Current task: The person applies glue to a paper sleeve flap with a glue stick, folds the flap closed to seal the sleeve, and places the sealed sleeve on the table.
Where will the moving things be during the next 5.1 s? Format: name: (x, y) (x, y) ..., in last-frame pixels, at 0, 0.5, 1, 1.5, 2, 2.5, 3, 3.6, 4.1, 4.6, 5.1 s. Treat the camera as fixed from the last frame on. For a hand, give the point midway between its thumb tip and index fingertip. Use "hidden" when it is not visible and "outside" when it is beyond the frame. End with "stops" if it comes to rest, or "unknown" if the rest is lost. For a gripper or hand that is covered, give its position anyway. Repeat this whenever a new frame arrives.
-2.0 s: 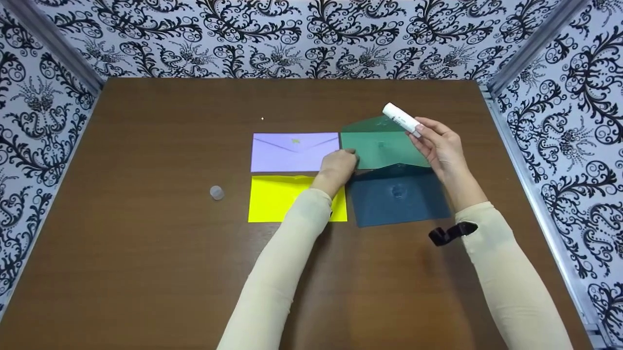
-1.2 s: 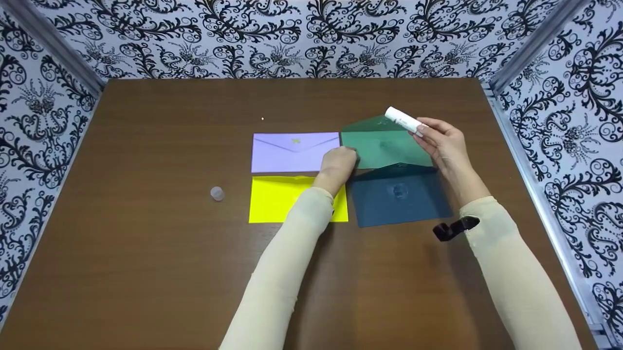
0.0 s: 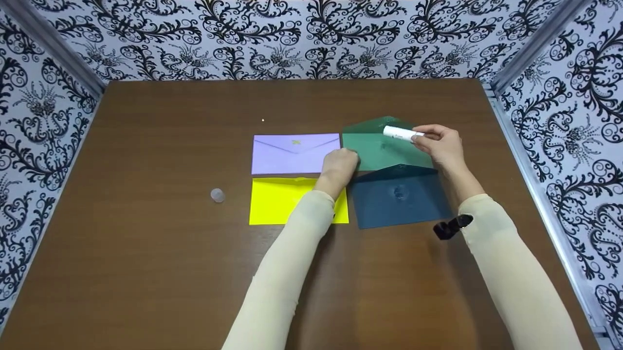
white glue stick: (403, 134) (400, 137) (395, 135) (388, 136) (387, 135) (388, 134) (397, 134) (396, 140) (389, 140) (386, 138) (391, 134)
right hand: (415, 137) (409, 135) (402, 131) (391, 129) (389, 129) (390, 128) (398, 128) (397, 134) (388, 134) (386, 130) (392, 128)

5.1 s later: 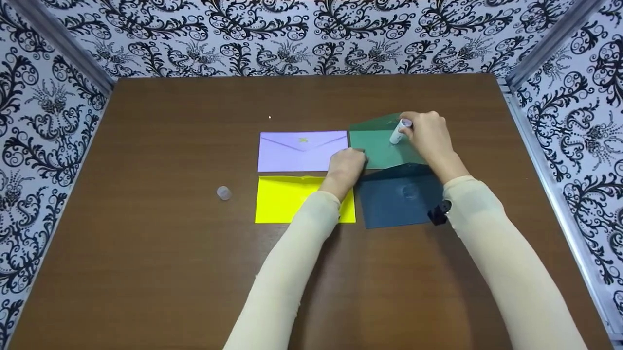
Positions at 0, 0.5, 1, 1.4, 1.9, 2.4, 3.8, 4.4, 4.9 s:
white glue stick: (400, 131) (403, 135) (396, 136) (395, 133) (405, 132) (401, 136) (403, 137) (417, 128) (421, 129)
left hand: (360, 168) (360, 168) (360, 168) (361, 167) (360, 168) (361, 167) (360, 167) (360, 165) (365, 151)
right hand: (401, 125) (404, 130) (396, 130) (395, 127) (406, 126) (402, 130) (405, 130) (424, 123) (430, 123)

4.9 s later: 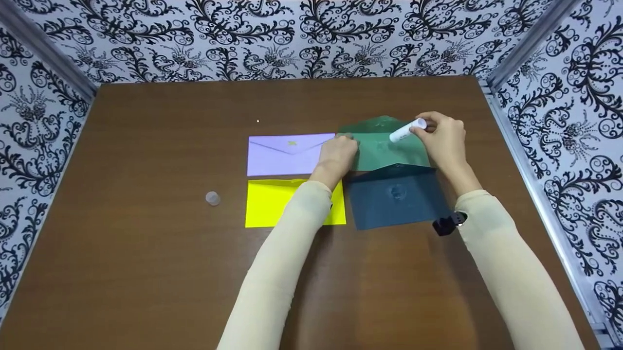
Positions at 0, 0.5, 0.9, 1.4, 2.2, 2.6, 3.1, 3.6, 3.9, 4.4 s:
white glue stick: (408, 130) (408, 130) (410, 131) (413, 132) (418, 129) (422, 130) (424, 132) stops
left hand: (354, 153) (366, 144) (365, 142) (362, 137) (364, 141) (368, 150) (373, 155) (376, 156) stops
right hand: (416, 124) (418, 125) (420, 127) (424, 130) (435, 132) (439, 135) (442, 137) stops

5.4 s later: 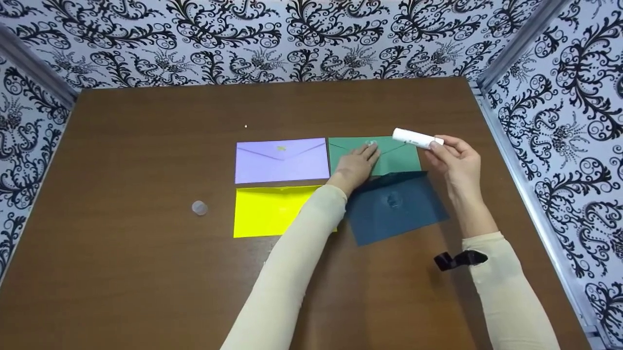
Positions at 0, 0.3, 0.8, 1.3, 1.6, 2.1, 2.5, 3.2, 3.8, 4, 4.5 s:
white glue stick: (418, 139) (418, 139) (420, 141) (422, 143) (429, 143) (426, 143) (424, 145) (408, 153) (391, 161) (385, 164) (371, 168)
left hand: (378, 162) (377, 161) (380, 162) (375, 159) (363, 152) (352, 145) (354, 155) (337, 200) (308, 226) (298, 229) (269, 211)
right hand: (436, 145) (437, 145) (438, 146) (442, 149) (448, 151) (445, 152) (443, 155) (428, 165) (411, 170) (404, 172) (390, 174)

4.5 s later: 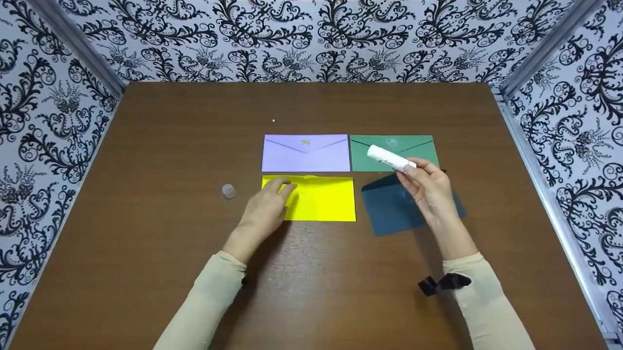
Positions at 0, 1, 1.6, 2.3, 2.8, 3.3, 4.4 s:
white glue stick: (391, 159) (349, 166) (319, 174) (304, 184) (302, 182) (309, 178) (305, 186)
right hand: (410, 166) (367, 168) (324, 170) (302, 180) (298, 177) (308, 173) (303, 184)

